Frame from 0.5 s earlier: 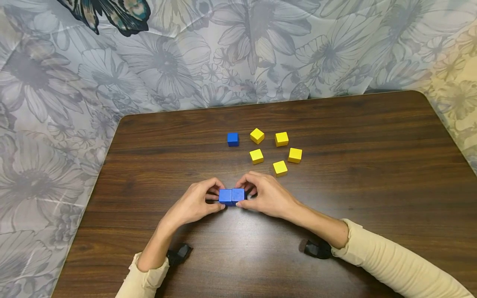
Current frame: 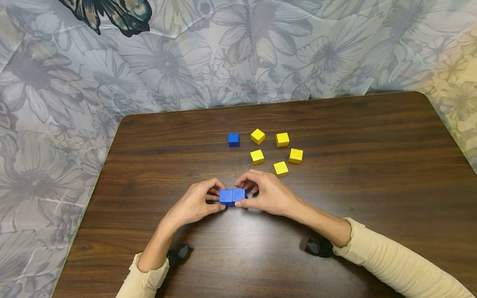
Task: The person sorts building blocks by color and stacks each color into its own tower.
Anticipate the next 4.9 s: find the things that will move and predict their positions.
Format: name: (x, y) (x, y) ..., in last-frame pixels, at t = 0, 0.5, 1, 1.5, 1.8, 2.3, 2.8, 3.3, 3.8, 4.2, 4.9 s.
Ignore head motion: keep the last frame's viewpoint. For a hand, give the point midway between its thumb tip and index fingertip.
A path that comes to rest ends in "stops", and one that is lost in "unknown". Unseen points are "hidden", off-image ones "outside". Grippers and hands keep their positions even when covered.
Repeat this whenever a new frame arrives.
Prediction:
right hand: (243, 196) (245, 184) (247, 169) (248, 158) (247, 150) (245, 142) (241, 139) stops

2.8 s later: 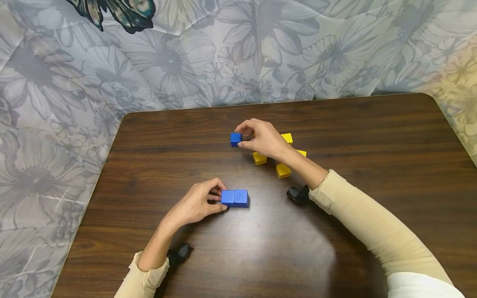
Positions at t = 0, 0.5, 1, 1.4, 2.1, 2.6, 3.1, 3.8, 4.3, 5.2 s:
blue cube block: (236, 139) (236, 139) (234, 141) (234, 140) (234, 140) (237, 140) (237, 146) (238, 158) (236, 168) (234, 186)
right hand: (244, 139) (244, 138) (243, 137) (240, 140) (241, 139) (245, 139) (246, 146) (246, 159) (247, 169) (243, 186)

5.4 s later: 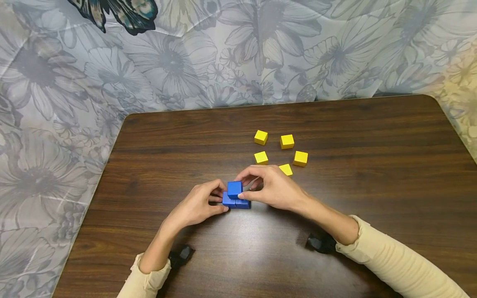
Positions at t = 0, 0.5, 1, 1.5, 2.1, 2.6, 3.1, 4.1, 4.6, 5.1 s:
left hand: (233, 203) (233, 203) (234, 203) (235, 203) (239, 199) (252, 193) (270, 188) (299, 176) (300, 175) (295, 172)
right hand: (244, 191) (243, 196) (243, 198) (244, 196) (256, 187) (272, 176) (289, 169) (307, 166) (306, 168) (305, 171)

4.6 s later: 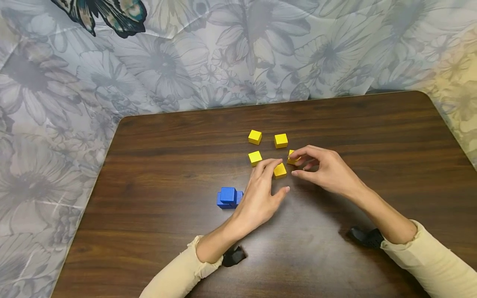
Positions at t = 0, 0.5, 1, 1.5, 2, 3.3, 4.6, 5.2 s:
yellow cube block: (279, 171) (279, 171) (279, 171) (280, 171) (283, 172) (292, 191) (287, 198) (287, 198)
left hand: (292, 174) (289, 171) (286, 171) (287, 171) (288, 172) (298, 192) (292, 198) (292, 198)
right hand: (299, 167) (298, 170) (296, 169) (292, 171) (294, 171) (304, 192) (298, 201) (306, 178)

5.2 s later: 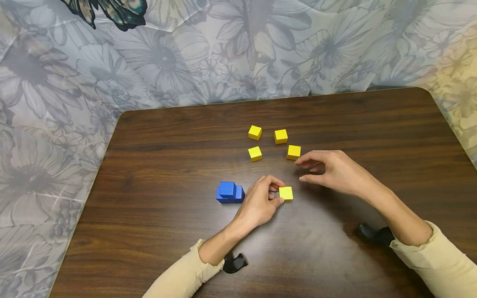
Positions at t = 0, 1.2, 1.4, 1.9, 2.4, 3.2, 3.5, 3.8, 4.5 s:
yellow cube block: (294, 152) (294, 152) (294, 152) (294, 152) (299, 153) (303, 168) (302, 174) (302, 181) (300, 190)
right hand: (305, 174) (301, 152) (301, 153) (303, 151) (307, 153) (312, 169) (310, 175) (310, 182) (307, 192)

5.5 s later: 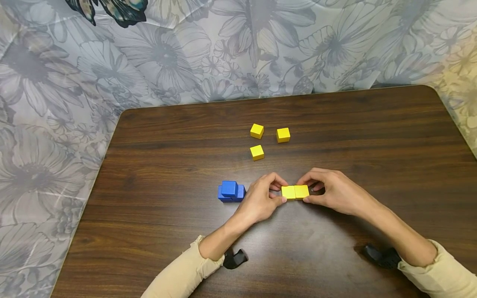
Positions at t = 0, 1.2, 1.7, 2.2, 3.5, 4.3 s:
right hand: (307, 194) (304, 171) (304, 154) (302, 141) (293, 133) (297, 135)

